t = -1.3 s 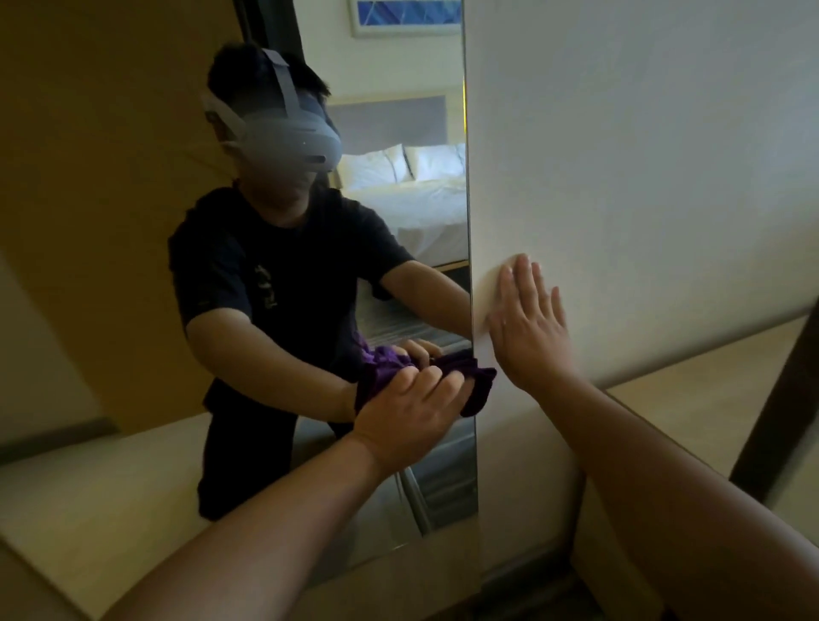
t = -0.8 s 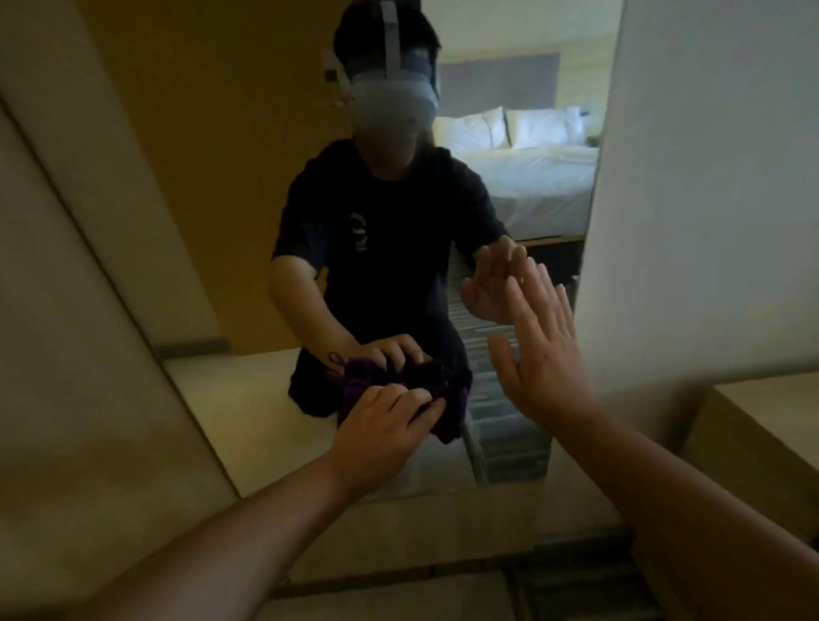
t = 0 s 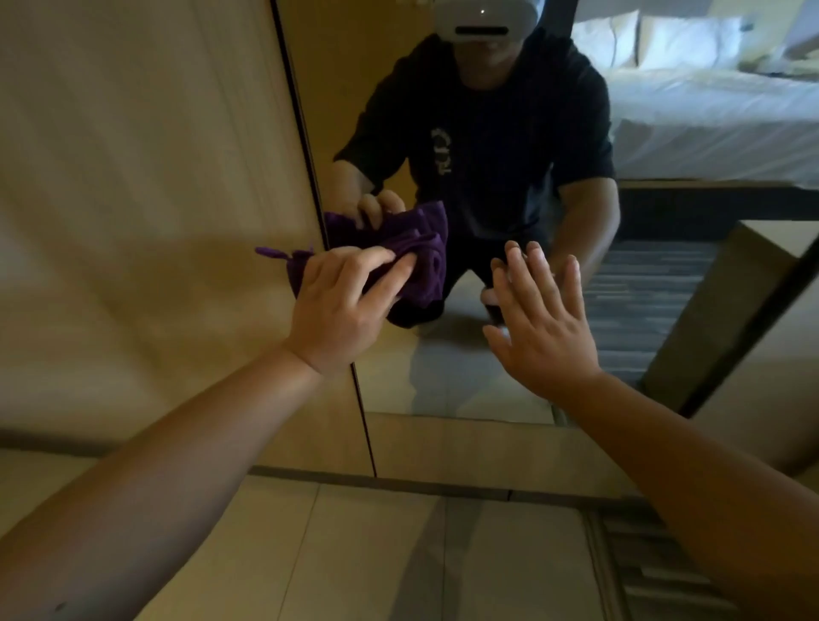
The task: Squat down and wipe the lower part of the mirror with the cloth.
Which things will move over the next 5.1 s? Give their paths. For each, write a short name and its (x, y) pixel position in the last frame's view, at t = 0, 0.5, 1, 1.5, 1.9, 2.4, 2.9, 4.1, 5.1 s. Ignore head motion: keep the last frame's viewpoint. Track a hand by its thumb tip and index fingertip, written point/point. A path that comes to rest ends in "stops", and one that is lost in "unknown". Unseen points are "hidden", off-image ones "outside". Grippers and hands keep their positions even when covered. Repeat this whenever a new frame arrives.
purple cloth: (371, 273) (403, 314) (386, 432) (463, 278) (468, 396) (487, 410) (557, 369) (602, 385) (742, 277)
left hand: (395, 275)/(405, 252) (427, 314)/(442, 303) (395, 440)/(416, 423) (485, 274)/(505, 262) (480, 397)/(501, 392) (496, 413)/(520, 400) (574, 373)/(596, 362) (621, 390)/(644, 382) (774, 278)/(803, 264)
right hand: (491, 322)/(503, 263) (493, 306)/(501, 258) (492, 306)/(503, 257) (587, 331)/(608, 276) (576, 328)/(606, 281) (592, 336)/(608, 284) (663, 342)/(697, 296) (719, 369)/(742, 319) (771, 342)/(798, 299)

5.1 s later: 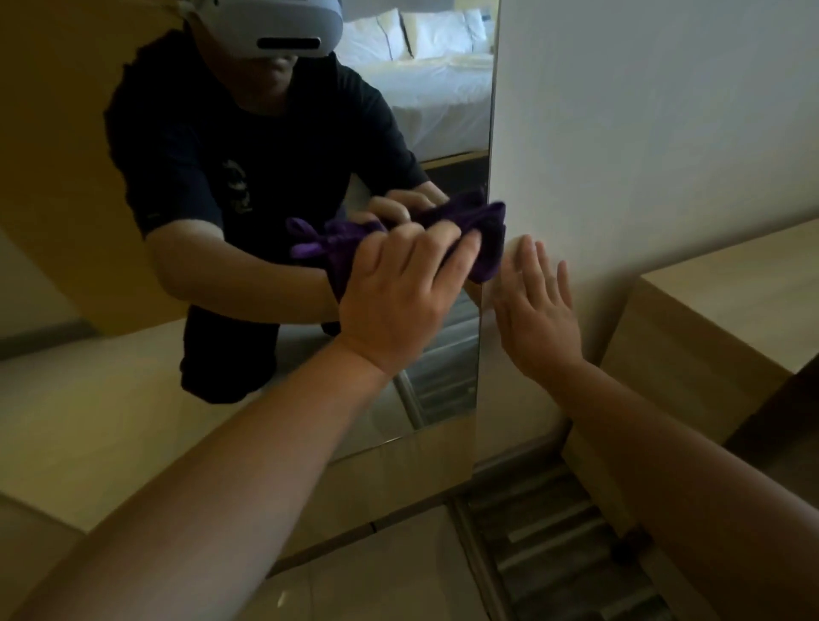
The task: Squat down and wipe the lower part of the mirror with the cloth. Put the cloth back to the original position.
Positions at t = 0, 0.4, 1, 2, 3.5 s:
purple cloth: (420, 253) (444, 386) (398, 458) hidden hidden
left hand: (444, 247)/(465, 226) (469, 390)/(479, 378) (412, 473)/(429, 445) unknown

